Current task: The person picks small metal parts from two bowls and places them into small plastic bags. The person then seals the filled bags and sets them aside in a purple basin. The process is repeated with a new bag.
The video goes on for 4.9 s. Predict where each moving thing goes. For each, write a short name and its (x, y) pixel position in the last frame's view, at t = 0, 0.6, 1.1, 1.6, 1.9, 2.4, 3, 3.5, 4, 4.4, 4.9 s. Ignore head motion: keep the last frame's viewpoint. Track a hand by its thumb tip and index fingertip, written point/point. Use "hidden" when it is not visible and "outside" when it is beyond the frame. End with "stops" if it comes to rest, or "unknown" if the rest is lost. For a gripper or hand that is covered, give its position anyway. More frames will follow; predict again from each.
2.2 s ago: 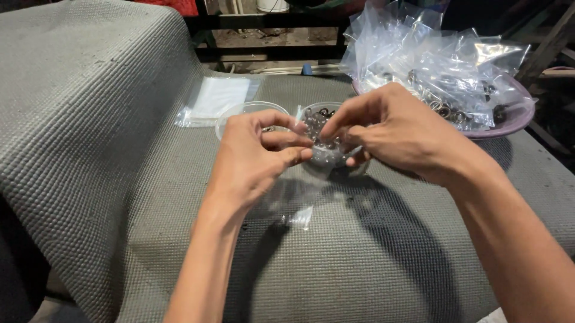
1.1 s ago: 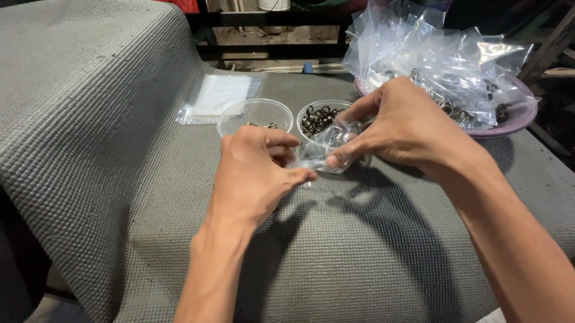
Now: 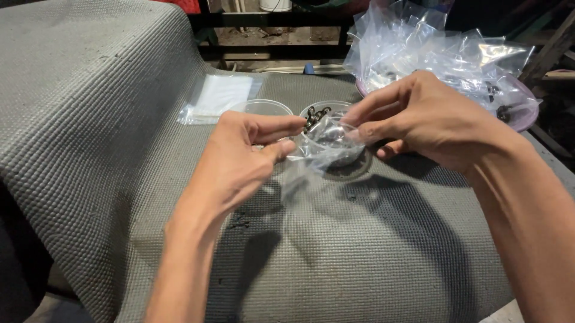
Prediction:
small clear plastic bag: (319, 157) (334, 161) (329, 169) (321, 177) (319, 174) (317, 165) (311, 171) (311, 168) (309, 170) (301, 174) (297, 187)
left hand: (296, 152)/(307, 126) (311, 154)/(311, 146) (305, 146)/(307, 140) (323, 173)/(307, 146) (315, 176)/(318, 154) (300, 169)/(303, 162) (291, 168)/(285, 151) (295, 168)/(296, 159) (276, 166)/(295, 177) (285, 121)/(275, 93) (284, 134)/(289, 149)
right hand: (350, 139)/(345, 134) (348, 137)/(343, 151) (345, 162)/(335, 146) (344, 179)/(345, 153) (328, 156)/(326, 148) (330, 130)/(331, 130) (330, 147)/(334, 137) (348, 103)/(339, 104) (312, 123)/(307, 123) (309, 134)/(308, 127) (314, 137)/(310, 136)

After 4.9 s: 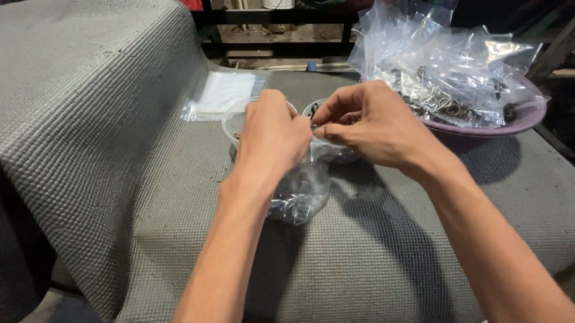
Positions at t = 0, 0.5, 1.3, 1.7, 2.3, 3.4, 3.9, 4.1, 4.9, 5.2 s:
small clear plastic bag: (301, 184) (297, 180) (288, 176) (284, 176) (283, 177) (285, 180) (294, 180) (293, 178) (296, 183) (296, 185)
left hand: (288, 130)/(293, 145) (294, 146)/(305, 118) (304, 113)/(301, 114) (249, 139)/(258, 129) (263, 124)/(254, 137) (314, 141)/(311, 138) (291, 144)/(302, 127) (289, 144)/(301, 127) (297, 142)/(302, 126) (298, 135)/(303, 127)
right hand: (318, 133)/(314, 132) (322, 97)/(326, 90) (314, 146)/(313, 136) (306, 152)/(312, 137) (306, 152)/(310, 139) (307, 147)/(302, 138) (329, 143)/(327, 143) (329, 145)/(328, 145) (305, 124)/(313, 110) (308, 145)/(311, 128)

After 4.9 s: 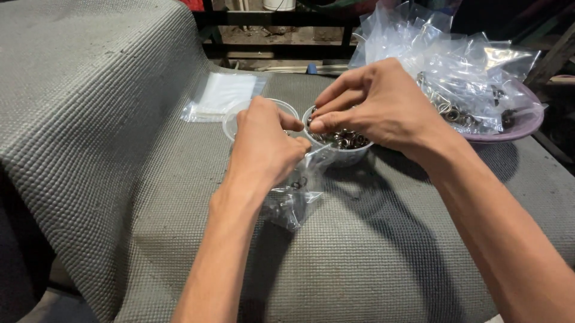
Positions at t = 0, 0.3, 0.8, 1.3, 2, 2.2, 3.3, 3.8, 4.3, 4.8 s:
small clear plastic bag: (296, 187) (297, 188) (295, 189) (295, 184) (296, 180) (297, 182) (291, 189) (279, 186) (294, 186) (294, 186)
left hand: (297, 145)/(303, 130) (299, 139)/(304, 130) (260, 137)/(266, 122) (302, 105)/(295, 109) (282, 142)/(310, 136) (284, 145)/(307, 140) (291, 144)/(308, 139) (292, 135)/(309, 131) (270, 138)/(267, 122) (270, 131)/(261, 128)
right hand: (307, 128)/(314, 114) (309, 149)/(311, 132) (308, 155)/(318, 136) (305, 154)/(314, 134) (316, 118)/(326, 117) (328, 132)/(325, 131) (315, 121)/(328, 126) (316, 151)/(308, 143) (319, 151)/(318, 146) (322, 154)/(319, 145)

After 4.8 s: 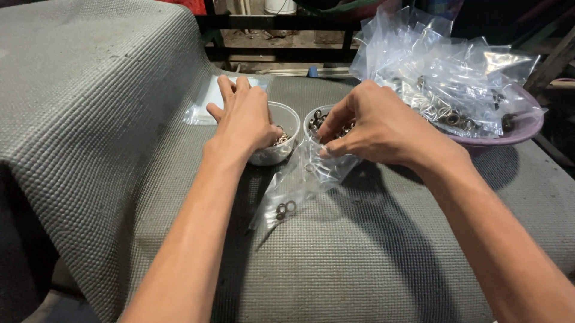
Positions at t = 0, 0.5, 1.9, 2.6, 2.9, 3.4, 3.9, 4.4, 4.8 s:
small clear plastic bag: (296, 188) (298, 184) (294, 182) (308, 189) (310, 190) (303, 191) stops
left hand: (272, 134)/(263, 130) (283, 134)/(269, 132) (298, 141)/(320, 147) (311, 143)/(301, 153) (311, 158)/(307, 157) (288, 158)/(301, 162) (298, 155)/(308, 158) (301, 145)/(317, 140) (283, 139)/(305, 138)
right hand: (324, 157)/(321, 148) (315, 162)/(322, 150) (347, 147)/(315, 129) (329, 185)/(324, 154) (329, 179)/(321, 145) (329, 155)/(333, 139) (325, 118)/(337, 121) (316, 140)/(316, 137) (306, 140)/(305, 137)

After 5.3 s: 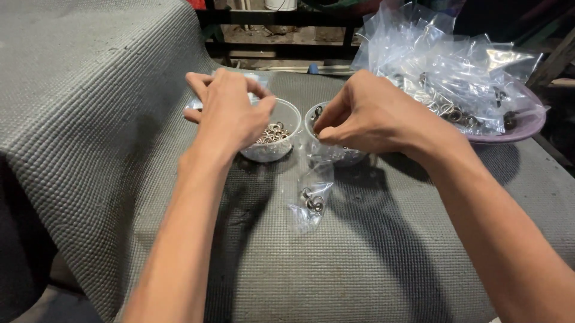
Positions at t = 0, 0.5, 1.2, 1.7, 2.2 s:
small silver metal ring: hidden hidden hidden (283, 115) (321, 129)
left hand: (273, 101)/(272, 108) (259, 136)/(263, 137) (264, 125)/(260, 140) (277, 116)/(277, 127) (319, 132)/(313, 141)
right hand: (324, 143)/(312, 138) (339, 137)/(315, 138) (314, 149)/(314, 138) (317, 155)/(320, 125) (325, 149)/(311, 132)

